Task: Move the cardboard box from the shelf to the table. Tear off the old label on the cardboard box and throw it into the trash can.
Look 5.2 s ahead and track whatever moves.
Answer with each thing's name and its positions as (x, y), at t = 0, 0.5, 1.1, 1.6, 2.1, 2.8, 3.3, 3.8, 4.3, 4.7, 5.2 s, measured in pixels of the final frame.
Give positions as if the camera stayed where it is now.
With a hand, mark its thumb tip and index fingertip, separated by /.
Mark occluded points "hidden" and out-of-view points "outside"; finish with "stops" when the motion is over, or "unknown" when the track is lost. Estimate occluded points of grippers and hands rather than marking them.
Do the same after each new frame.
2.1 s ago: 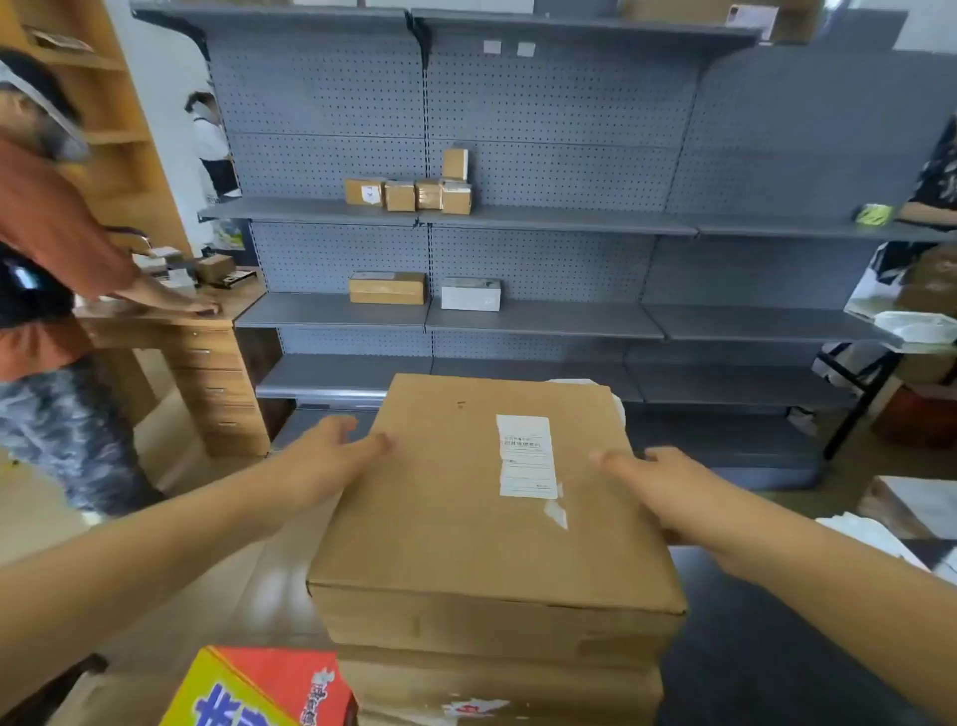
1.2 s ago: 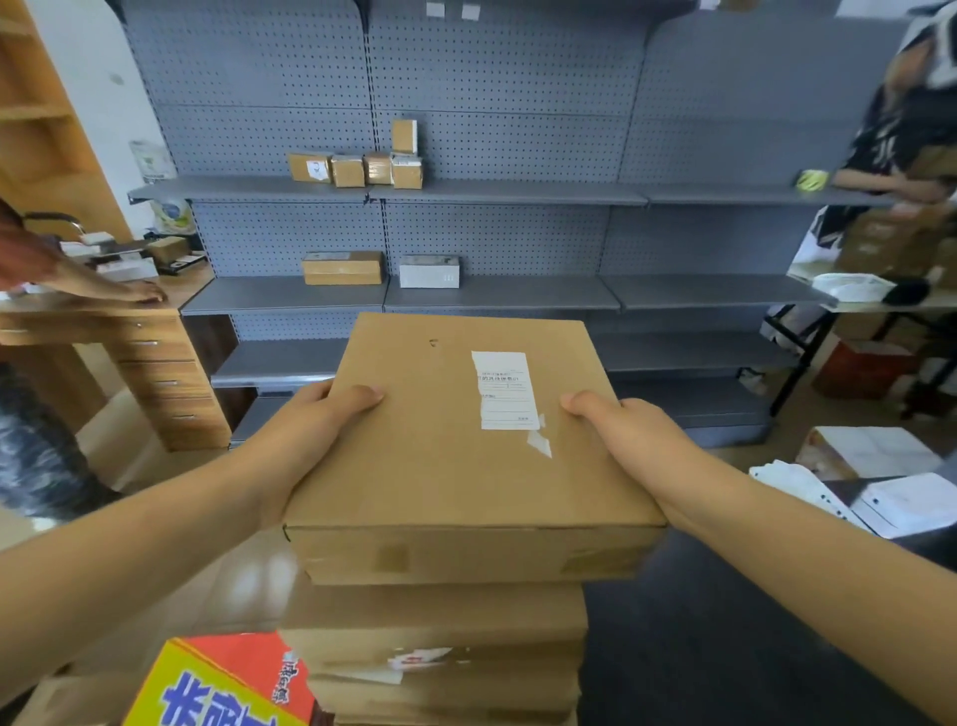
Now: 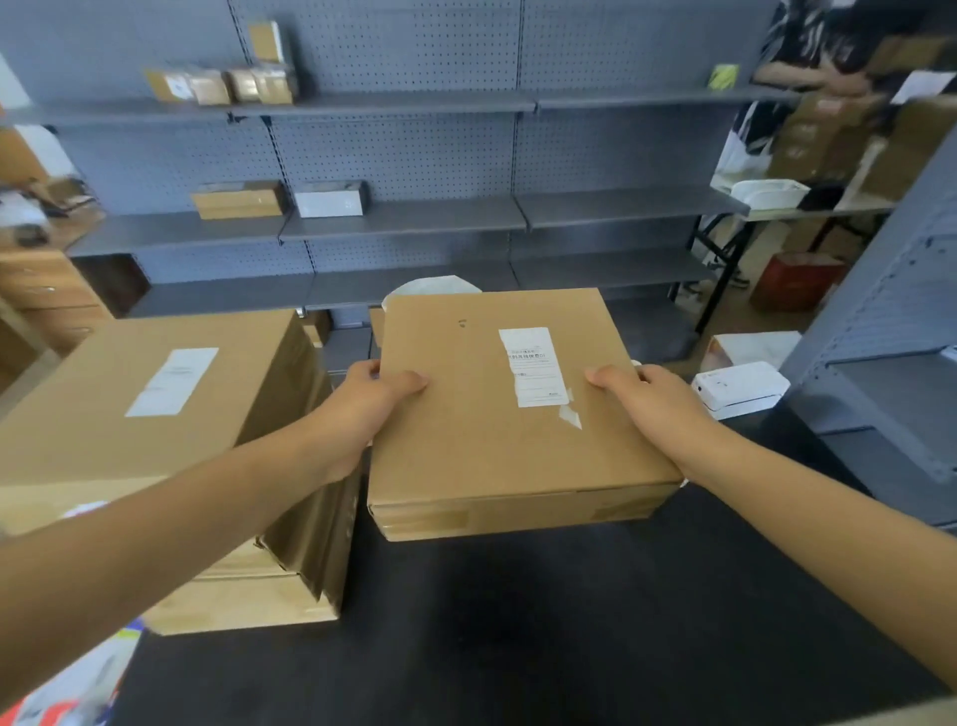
flat brown cardboard box: (511, 404) (527, 482) (527, 528) stops
narrow old white label: (534, 367) (542, 459) (540, 513) (542, 515) (542, 513) (542, 513) (541, 512) (537, 503) (543, 467) (621, 363) (658, 443)
left hand: (428, 372)/(398, 365) (459, 462)/(424, 451) (470, 524)/(443, 512) (473, 522)/(447, 508) (508, 526)/(494, 489) (509, 528)/(492, 493) (509, 528)/(492, 493) (510, 527)/(492, 493) (514, 529)/(497, 494) (514, 529)/(494, 494) (521, 525)/(496, 490)
right hand: (594, 361)/(608, 373) (588, 457)/(597, 457) (579, 509)/(594, 502) (577, 515)/(590, 507) (569, 532)/(559, 514) (565, 529)/(569, 532) (565, 534)/(563, 534) (553, 499)/(550, 508) (564, 437)/(559, 440) (641, 367)/(636, 372) (661, 461)/(652, 461)

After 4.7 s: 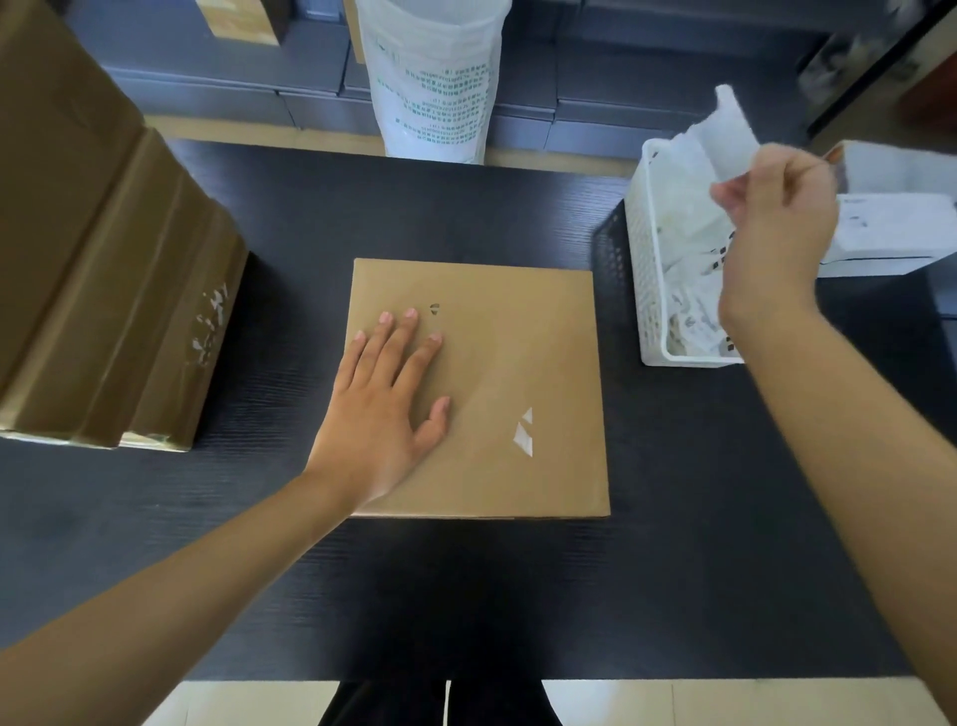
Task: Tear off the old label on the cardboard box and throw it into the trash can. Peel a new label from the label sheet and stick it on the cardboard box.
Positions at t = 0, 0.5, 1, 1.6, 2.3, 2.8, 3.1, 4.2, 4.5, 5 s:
narrow old white label: (728, 138) (715, 301) stops
square new shipping label: (800, 340) (800, 340) (800, 340) (800, 340) (800, 340) (800, 340) (800, 340) (832, 354) (840, 356) (824, 367)
folded white label sheet strip: (806, 365) (806, 365) (806, 365) (806, 365) (806, 365) (806, 365) (806, 365) (833, 358) (838, 360) (819, 367)
left hand: (443, 396)/(429, 333) (453, 395)/(432, 330) (449, 390)/(434, 331) (568, 327)/(551, 274) (883, 382)/(857, 335) (839, 393)/(822, 366) (819, 384)/(803, 356) (875, 376)/(868, 368) (870, 377)/(863, 368) (888, 401)/(868, 365)
right hand: (775, 152)/(760, 161) (711, 333)/(693, 327) (690, 320)/(698, 333) (700, 341)/(700, 316) outside (904, 400)/(890, 381) (860, 391)/(843, 373) (906, 341)/(881, 366) (915, 338)/(884, 371) (872, 360)/(859, 351)

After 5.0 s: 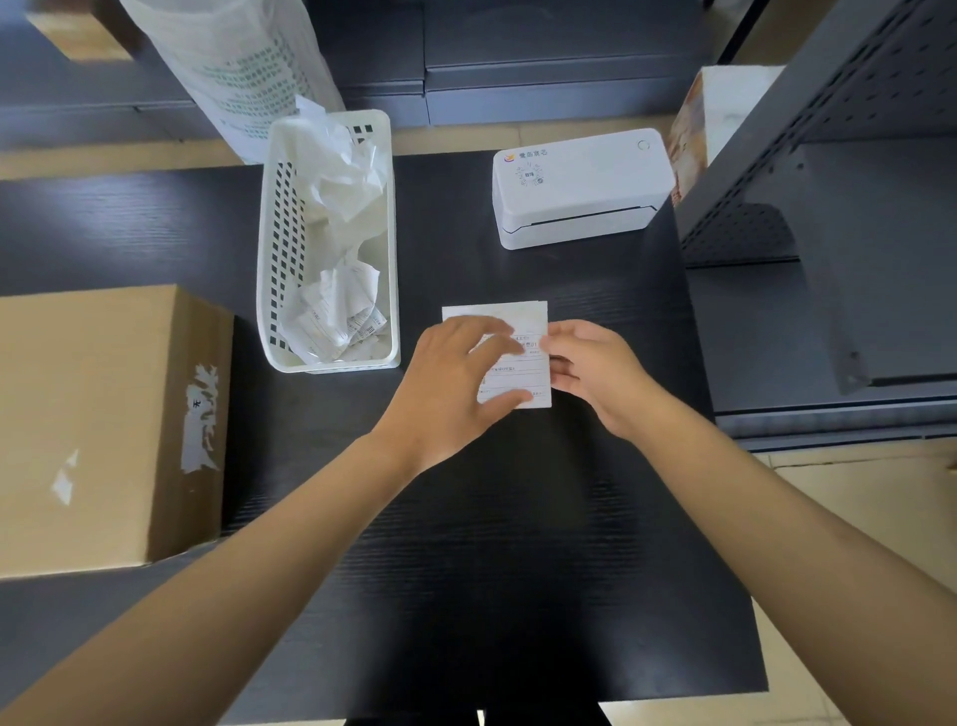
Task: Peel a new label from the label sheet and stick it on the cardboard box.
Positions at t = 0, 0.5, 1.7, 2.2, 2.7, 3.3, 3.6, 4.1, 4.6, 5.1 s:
square new shipping label: (501, 355) (512, 434) (552, 439) (443, 462) (404, 418) (172, 401) outside (15, 413) (38, 424) (41, 426)
folded white label sheet strip: (501, 355) (505, 381) (507, 369) (551, 421) (509, 404) stops
left hand: (524, 394)/(513, 352) (550, 393)/(548, 365) (553, 458)/(552, 455) (522, 357)/(508, 368) (465, 327)/(456, 316) (77, 321)/(96, 230) outside outside outside outside
right hand: (543, 341)/(533, 332) (552, 352)/(523, 365) (545, 399)/(539, 405) (554, 377)/(571, 422) (465, 331)/(473, 355) (193, 352)/(198, 361) outside/(4, 359) (31, 386)/(16, 387) (53, 394)/(49, 402) (12, 440)/(25, 360)

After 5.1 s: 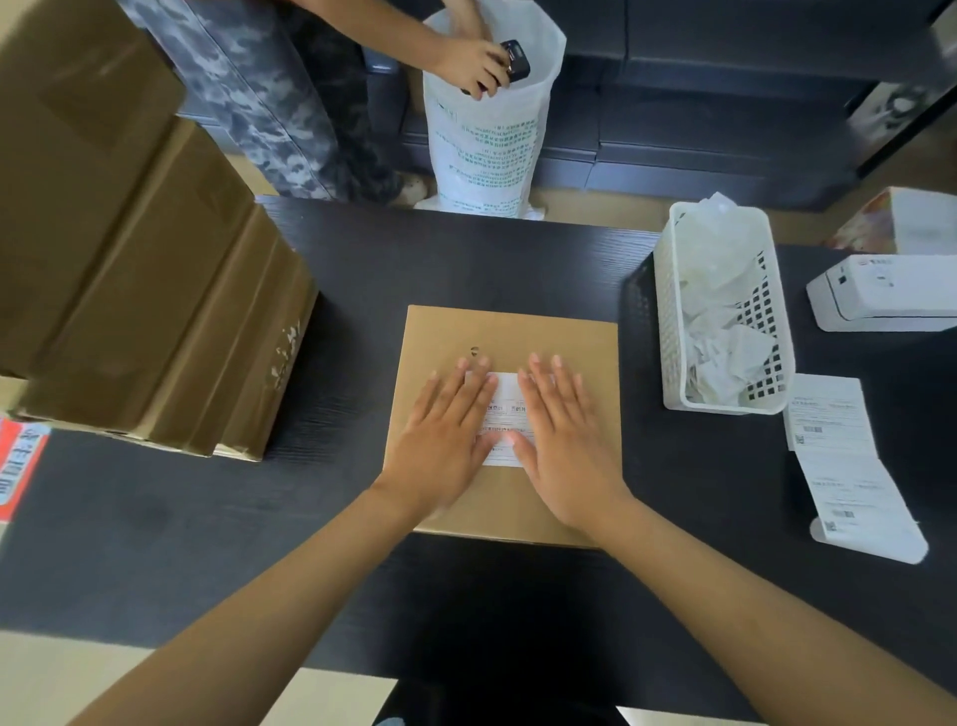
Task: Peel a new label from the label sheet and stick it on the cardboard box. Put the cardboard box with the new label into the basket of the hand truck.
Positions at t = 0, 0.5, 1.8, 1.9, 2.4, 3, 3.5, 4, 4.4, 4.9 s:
flat brown cardboard box: (508, 424) (508, 424) (503, 425) (505, 425) (574, 375) outside outside outside outside outside
square new shipping label: (507, 419) (504, 419) (508, 420) (511, 417) (582, 361) outside outside outside outside outside
left hand: (495, 425)/(487, 367) (484, 423)/(467, 366) (429, 414)/(400, 397) (427, 412)/(398, 394) (478, 336)/(441, 313) outside outside outside outside outside
right hand: (511, 428)/(525, 367) (526, 423)/(553, 369) (581, 423)/(608, 425) (585, 422)/(611, 427) (686, 381)/(698, 386) outside outside outside outside outside

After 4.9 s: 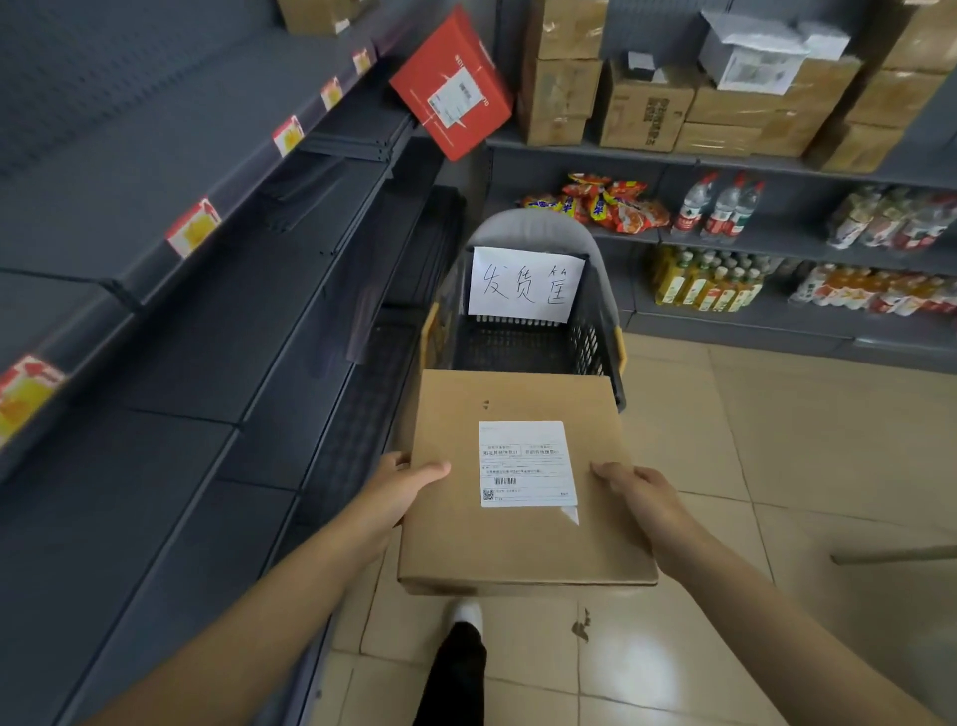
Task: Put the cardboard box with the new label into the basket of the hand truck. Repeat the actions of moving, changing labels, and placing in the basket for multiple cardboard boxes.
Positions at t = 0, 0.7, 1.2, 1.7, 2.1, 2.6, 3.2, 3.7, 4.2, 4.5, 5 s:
flat brown cardboard box: (523, 479) (533, 345) (525, 351) (526, 376) (520, 375) (519, 374) (516, 366) (516, 366) (516, 366) hidden hidden
square new shipping label: (526, 464) (536, 302) (529, 309) (525, 339) (521, 339) (521, 341) (522, 330) (522, 330) hidden hidden hidden
left hand: (449, 457)/(423, 450) (490, 293)/(471, 299) (493, 300)/(486, 304) (491, 330)/(478, 331) (490, 332)/(479, 332) (491, 337)/(476, 333) (506, 265)/(503, 255) (480, 159)/(467, 148) (357, 299)/(335, 294) (289, 515)/(271, 517) outside
right hand: (595, 459)/(607, 473) (579, 297)/(586, 318) (563, 306)/(573, 321) (555, 338)/(568, 349) (551, 337)/(559, 346) (551, 339)/(563, 348) (563, 268)/(558, 274) (537, 162)/(531, 163) (415, 287)/(414, 285) (355, 422)/(354, 418) outside

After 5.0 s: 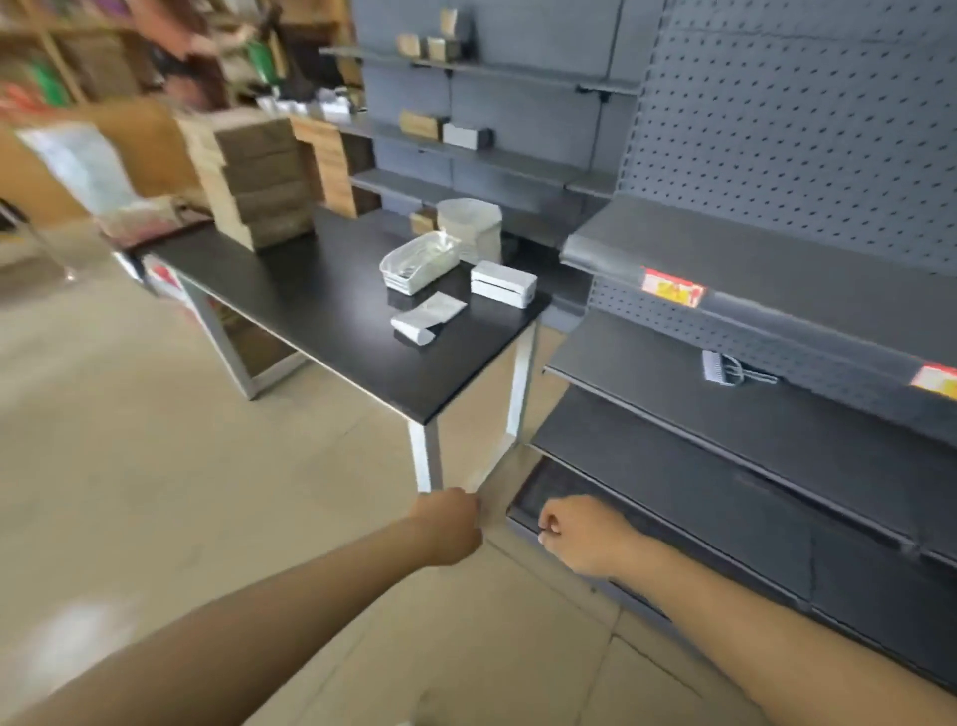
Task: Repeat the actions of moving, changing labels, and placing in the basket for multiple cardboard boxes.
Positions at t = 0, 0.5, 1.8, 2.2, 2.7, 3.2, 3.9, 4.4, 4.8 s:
brown cardboard box with red sticker remnant: (236, 133) (236, 133) (236, 133) (236, 133) (236, 133) (236, 133) (238, 130) (242, 121) (271, 136)
left hand: (477, 520)/(472, 508) (159, 489)/(161, 486) (46, 272)/(49, 276) (77, 230)/(82, 235) (132, 135)/(140, 138) (178, 98)/(185, 103) (227, 114)/(232, 117) (232, 100)/(240, 101) (259, 115)/(270, 116)
right hand: (540, 522)/(544, 521) (205, 466)/(214, 469) (99, 257)/(108, 263) (102, 213)/(114, 216) (145, 121)/(154, 130) (207, 113)/(212, 121) (251, 122)/(253, 131) (256, 119)/(257, 127) (285, 133)/(286, 143)

